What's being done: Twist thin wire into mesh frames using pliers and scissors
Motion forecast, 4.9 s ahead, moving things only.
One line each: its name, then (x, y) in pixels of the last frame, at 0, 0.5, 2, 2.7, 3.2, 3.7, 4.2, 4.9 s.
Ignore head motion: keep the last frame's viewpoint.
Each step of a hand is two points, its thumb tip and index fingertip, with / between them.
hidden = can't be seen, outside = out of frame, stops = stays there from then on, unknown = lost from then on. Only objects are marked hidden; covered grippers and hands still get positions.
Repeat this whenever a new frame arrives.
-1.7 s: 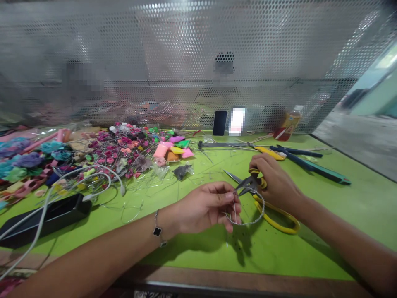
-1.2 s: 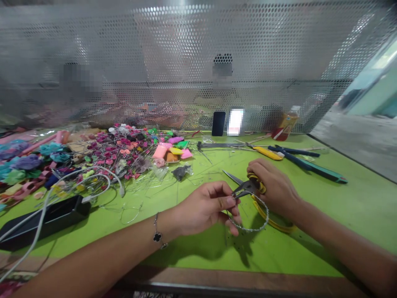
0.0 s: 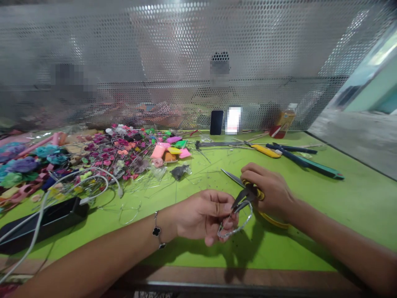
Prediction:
yellow and black needle-nose pliers: (249, 191) (248, 173) (244, 183) (246, 189) (243, 192) (245, 194) (247, 196) (268, 179)
twisted silver wire ring: (236, 219) (220, 191) (222, 176) (226, 180) (232, 188) (235, 194) (236, 192) (205, 181)
left hand: (235, 211)/(228, 216) (231, 195)/(221, 191) (229, 186)/(218, 185) (234, 191)/(222, 188) (236, 199)/(225, 196) (237, 201)/(222, 198) (240, 202)/(226, 197) (206, 174)/(212, 175)
right hand: (251, 191)/(244, 187) (255, 179)/(248, 174) (248, 187)/(240, 182) (247, 191)/(244, 190) (236, 194)/(236, 191) (234, 198)/(232, 192) (234, 199)/(238, 200) (282, 183)/(269, 179)

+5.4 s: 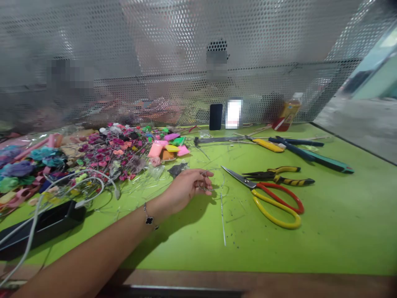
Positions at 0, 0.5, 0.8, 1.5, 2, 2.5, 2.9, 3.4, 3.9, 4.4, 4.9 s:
yellow and black needle-nose pliers: (274, 175) (274, 175) (274, 175) (274, 175) (274, 175) (272, 177) (270, 164) (240, 199) (241, 195) (241, 189) (245, 181)
twisted silver wire ring: (205, 183) (218, 216) (217, 225) (217, 220) stops
thin silver wire strand: hidden hidden hidden (212, 163) (218, 168) (207, 175) (205, 185) (201, 191) (201, 193) (197, 192) (196, 190)
left hand: (206, 178)/(214, 175) (220, 201)/(223, 199) (220, 207)/(223, 207) (215, 193)/(218, 197) (213, 168)/(213, 164) (210, 174)/(213, 170) (213, 179)/(216, 173) (215, 177)/(214, 180) (215, 173)/(211, 182) (216, 174)/(213, 183) (214, 173)/(214, 179)

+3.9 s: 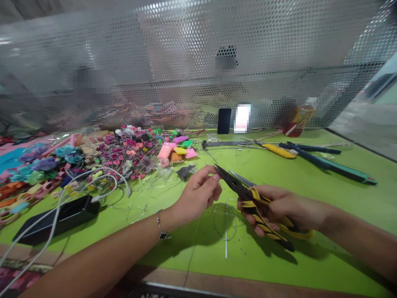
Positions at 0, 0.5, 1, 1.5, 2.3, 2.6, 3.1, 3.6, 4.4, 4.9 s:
yellow and black needle-nose pliers: (249, 199) (250, 192) (254, 185) (253, 181) (273, 172) (298, 181) stops
twisted silver wire ring: (226, 221) (226, 221) (226, 221) (226, 221) (226, 221) (226, 221) (227, 217) (223, 198) (218, 184) (219, 184)
thin silver wire strand: (208, 194) (204, 193) (203, 191) (207, 192) (215, 197) (218, 174) (259, 178) (261, 184) (242, 187) (243, 184)
left hand: (222, 175)/(218, 184) (223, 176)/(221, 185) (222, 175)/(221, 181) (222, 175)/(222, 177) (228, 178)/(225, 182) (216, 164)/(211, 165) (241, 240)/(228, 197) (227, 194)/(228, 194) (209, 165)/(217, 176) (218, 173)/(220, 175)
right hand: (271, 223)/(246, 208) (259, 213)/(245, 204) (256, 191)/(254, 195) (259, 186)/(246, 180) (286, 176)/(265, 167) (249, 192)/(235, 187) (252, 170)/(252, 177) (251, 175)/(250, 182) (246, 191)/(244, 196) (249, 186)/(245, 190)

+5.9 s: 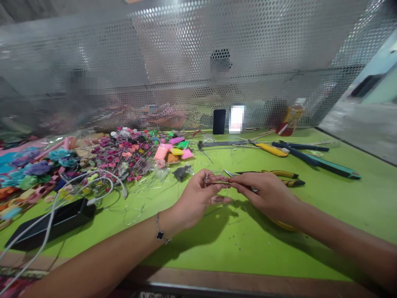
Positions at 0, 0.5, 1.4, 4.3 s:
twisted silver wire ring: (216, 185) (219, 186) (216, 190) (214, 194)
thin silver wire strand: (228, 184) (230, 184) (232, 194) hidden
left hand: (229, 185)/(215, 182) (219, 193)/(216, 180) (234, 196)/(220, 187) (226, 191)/(215, 185)
right hand: (235, 184)/(227, 186) (241, 185)/(228, 186) (232, 189)/(231, 188) (255, 192)/(256, 186)

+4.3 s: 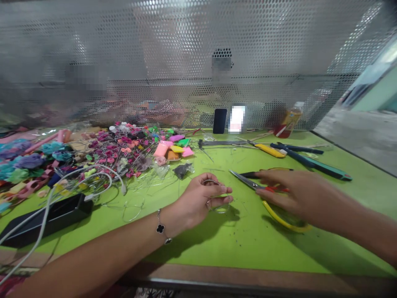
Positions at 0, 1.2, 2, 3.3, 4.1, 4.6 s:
twisted silver wire ring: (216, 191) (222, 194) (221, 186) stops
thin silver wire strand: hidden (231, 193) (229, 188) (227, 191) (230, 185) (229, 184)
left hand: (227, 189)/(216, 183) (230, 196)/(227, 197) (228, 193)/(230, 200) (221, 194)/(223, 196) (228, 195)/(223, 191) (228, 195)/(224, 196)
right hand: (255, 191)/(256, 185) (225, 190)/(233, 193) (226, 185)/(228, 182) (228, 187)/(228, 197) (230, 183)/(228, 180) (233, 185)/(225, 185)

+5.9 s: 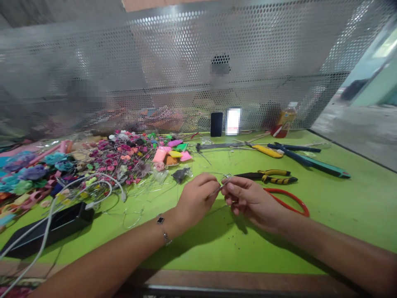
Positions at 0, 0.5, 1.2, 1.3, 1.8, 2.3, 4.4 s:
thin silver wire strand: (225, 189) (238, 192) (239, 177) (236, 176) (232, 194) (229, 194) (221, 192)
left hand: (218, 186)/(220, 195) (223, 187)/(227, 183) (222, 181)/(221, 184) (222, 183)/(220, 186) (231, 190)/(217, 187) (234, 197)/(222, 190) (231, 193)/(217, 189)
right hand: (225, 188)/(222, 187) (234, 185)/(234, 187) (233, 184)/(232, 185) (233, 185)/(234, 186) (225, 191)/(228, 189) (233, 197)/(233, 199) unknown

